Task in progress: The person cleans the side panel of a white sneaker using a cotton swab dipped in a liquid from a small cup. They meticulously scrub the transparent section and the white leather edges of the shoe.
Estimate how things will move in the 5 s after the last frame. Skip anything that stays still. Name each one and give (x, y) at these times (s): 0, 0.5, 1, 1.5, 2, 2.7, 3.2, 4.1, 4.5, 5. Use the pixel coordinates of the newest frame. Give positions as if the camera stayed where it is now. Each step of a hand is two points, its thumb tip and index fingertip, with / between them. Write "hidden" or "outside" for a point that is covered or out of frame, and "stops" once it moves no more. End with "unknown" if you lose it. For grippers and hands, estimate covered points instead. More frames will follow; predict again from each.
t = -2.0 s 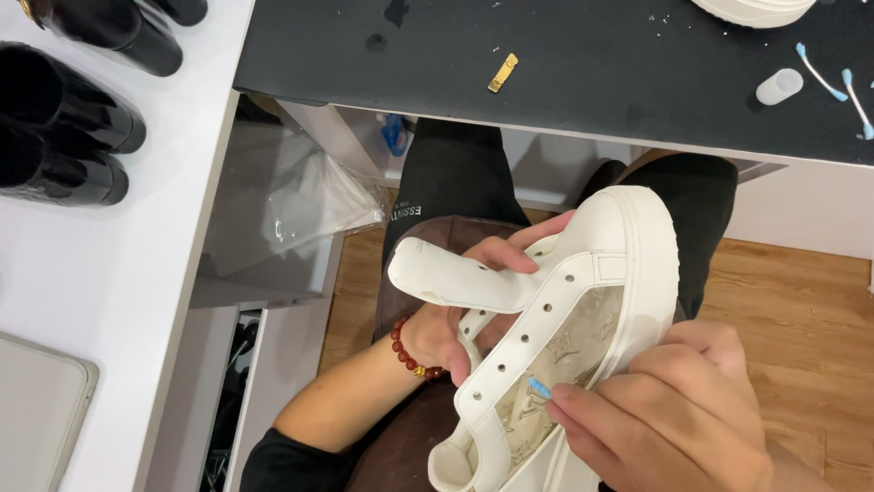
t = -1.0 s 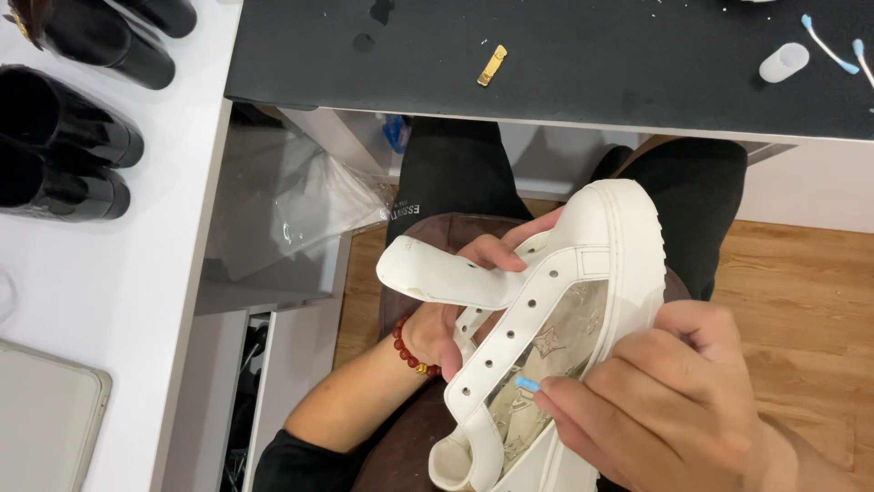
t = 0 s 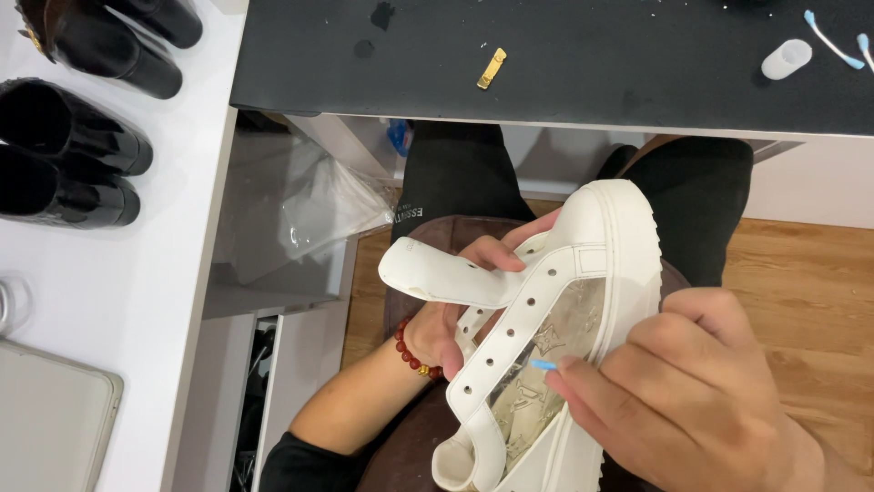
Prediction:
white sneaker with transparent side panel: (553, 344) (537, 329) (538, 301) (538, 283) (539, 284) (535, 289) (539, 289) (538, 294) (544, 286) (544, 287)
blue-tipped cotton swab: (554, 366) (652, 287) (834, 110) (812, 14) (788, 28) (774, 36) (859, 29) (640, 343) (623, 339) (604, 353)
left hand: (444, 370)/(514, 268) (441, 336)/(508, 242) (445, 322)/(513, 235) (444, 295)/(503, 228) (451, 298)/(506, 229) (447, 300)/(504, 234) (456, 301)/(509, 233) (476, 287)/(528, 209) (482, 285)/(525, 219) (477, 292)/(518, 233)
right hand: (556, 397)/(564, 379) (658, 289)/(643, 286) (843, 121)/(865, 72) (805, 26)/(803, 23) (780, 37)/(782, 30) (773, 42)/(774, 37) (858, 28)/(852, 41) (602, 342)/(606, 310) (578, 326)/(600, 301) (566, 345)/(585, 324)

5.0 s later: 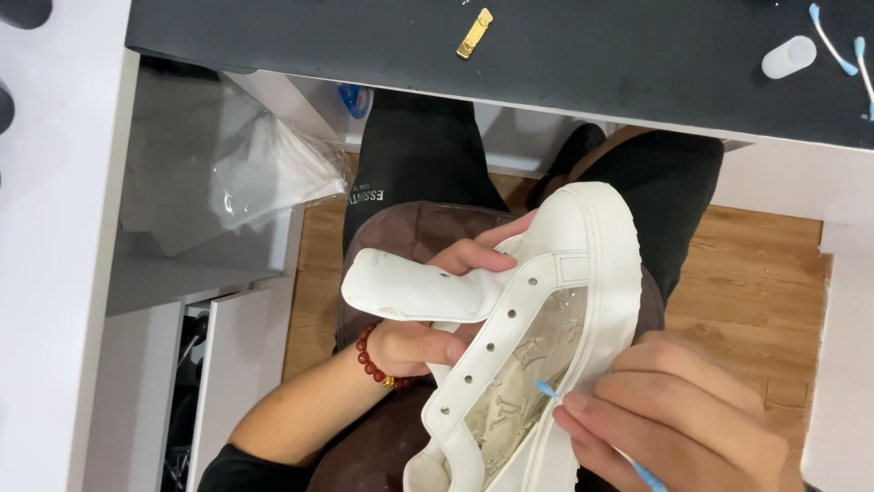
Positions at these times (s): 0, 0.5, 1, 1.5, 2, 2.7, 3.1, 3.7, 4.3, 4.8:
blue-tipped cotton swab: (601, 436) (590, 438) (587, 440) (590, 437) (592, 426) (584, 425) (633, 428) (607, 421) (598, 422) (589, 431)
left hand: (453, 353)/(503, 276) (453, 356)/(500, 278) (445, 358)/(498, 281) (450, 357)/(505, 276) (461, 349)/(513, 267) (458, 347)/(516, 259) (456, 345)/(508, 261) (468, 351)/(515, 264) stops
right hand: (555, 416)/(581, 400) (537, 417)/(563, 410) (537, 417)/(563, 406) (536, 412)/(559, 401) (551, 394)/(572, 390) (548, 386)/(575, 387) (580, 385)/(623, 381) (559, 382)/(588, 380) (559, 387)/(586, 385) (545, 399)/(570, 400)

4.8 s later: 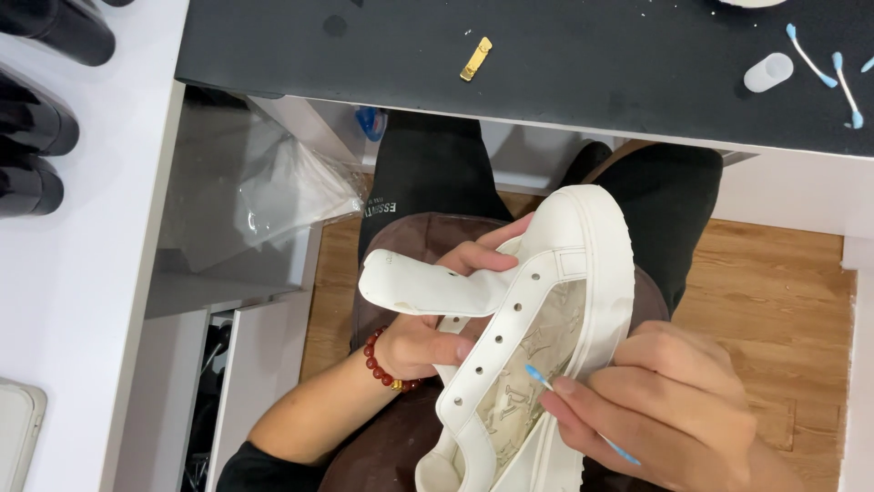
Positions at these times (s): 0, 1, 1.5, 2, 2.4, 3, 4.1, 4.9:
blue-tipped cotton swab: (582, 414) (586, 430) (587, 430) (601, 421) (598, 422) (596, 418) (597, 418) (656, 401)
left hand: (461, 354)/(509, 263) (456, 369)/(502, 283) (452, 364)/(499, 280) stops
right hand: (542, 386)/(562, 384) (544, 401)/(576, 396) (544, 403)/(574, 406) (554, 385)/(584, 397) (558, 385)/(584, 396) (550, 385)/(579, 398) (560, 379)/(589, 394) (594, 375)/(642, 369)

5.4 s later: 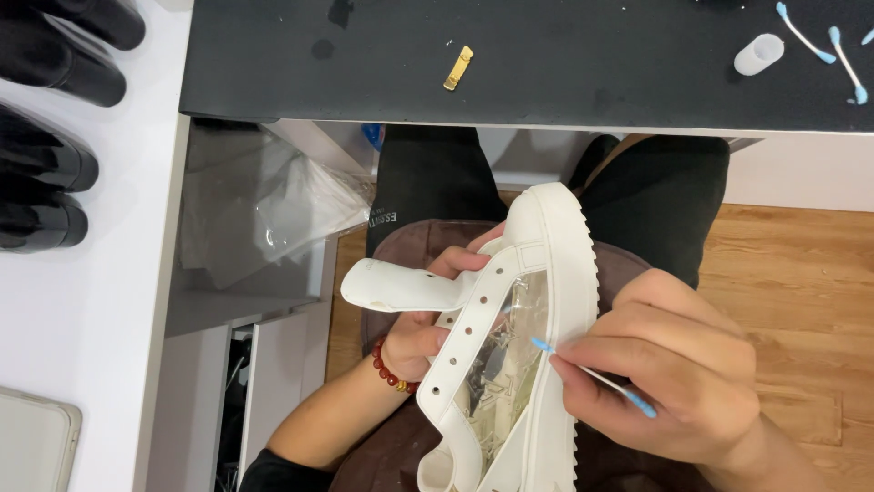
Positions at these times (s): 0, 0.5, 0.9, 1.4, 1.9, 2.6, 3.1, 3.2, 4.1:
blue-tipped cotton swab: (594, 376) (587, 374) (578, 376) (555, 354) (554, 356) (551, 351) (550, 350) (550, 346) (554, 355)
right hand: (557, 343)/(576, 337) (554, 339)/(565, 339) (551, 339)/(563, 335) (554, 345)/(571, 345) (550, 340)/(571, 347) (551, 340)/(569, 342) (548, 343)/(565, 346) (544, 349)/(565, 353) (555, 350)/(566, 343)

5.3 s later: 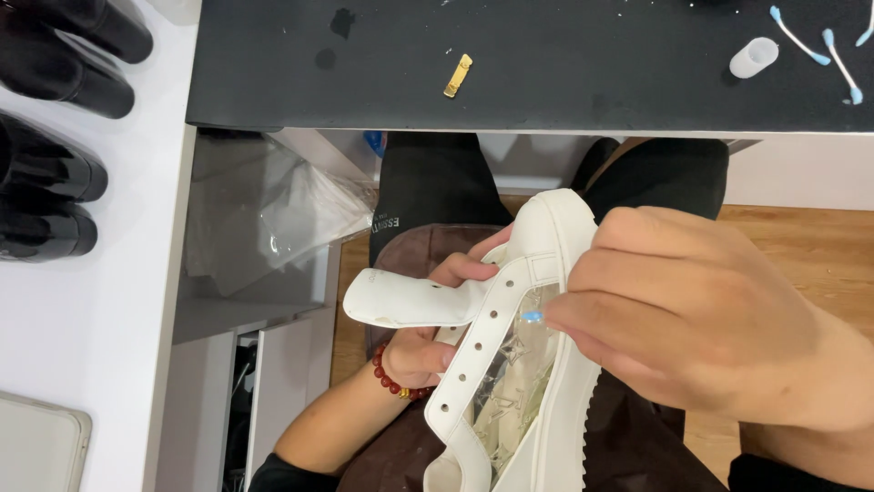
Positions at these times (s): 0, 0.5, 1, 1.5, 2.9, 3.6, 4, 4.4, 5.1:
blue-tipped cotton swab: (544, 318) (546, 327) (549, 325) (550, 327) (550, 324) (547, 362) (550, 343) (549, 326) (591, 354)
right hand: (561, 322)/(564, 302) (574, 340)/(564, 324) (569, 347)/(578, 333) (576, 371)/(578, 351) (574, 351)/(565, 328) (564, 398)/(561, 379) (566, 362)/(556, 341) (574, 343)/(557, 314) (621, 391)/(609, 368)

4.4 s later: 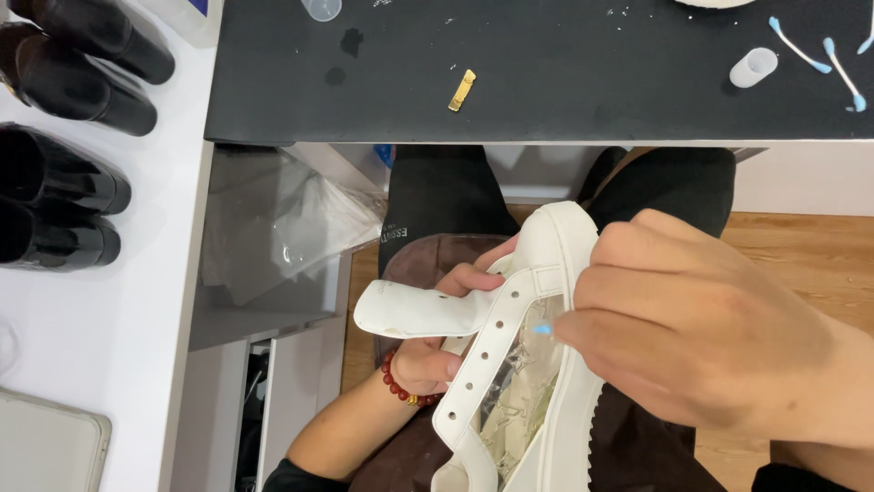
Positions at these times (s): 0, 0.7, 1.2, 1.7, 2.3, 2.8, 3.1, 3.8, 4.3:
blue-tipped cotton swab: (552, 329) (594, 357) (622, 362) (594, 397) (572, 374) (558, 342) (555, 340) stops
left hand: (452, 367)/(494, 285) (455, 370)/(496, 288) (451, 368)/(489, 287) (453, 389)/(492, 302) (451, 369)/(489, 291) (462, 327)/(495, 267) (464, 331)/(498, 267) (460, 338)/(500, 266) (463, 340)/(500, 267)
right hand: (576, 346)/(559, 317) (624, 394)/(611, 371) (620, 353)/(639, 340) (584, 376)/(613, 374) (586, 359)/(599, 356) (565, 341)/(576, 336) (556, 358)/(561, 348) stops

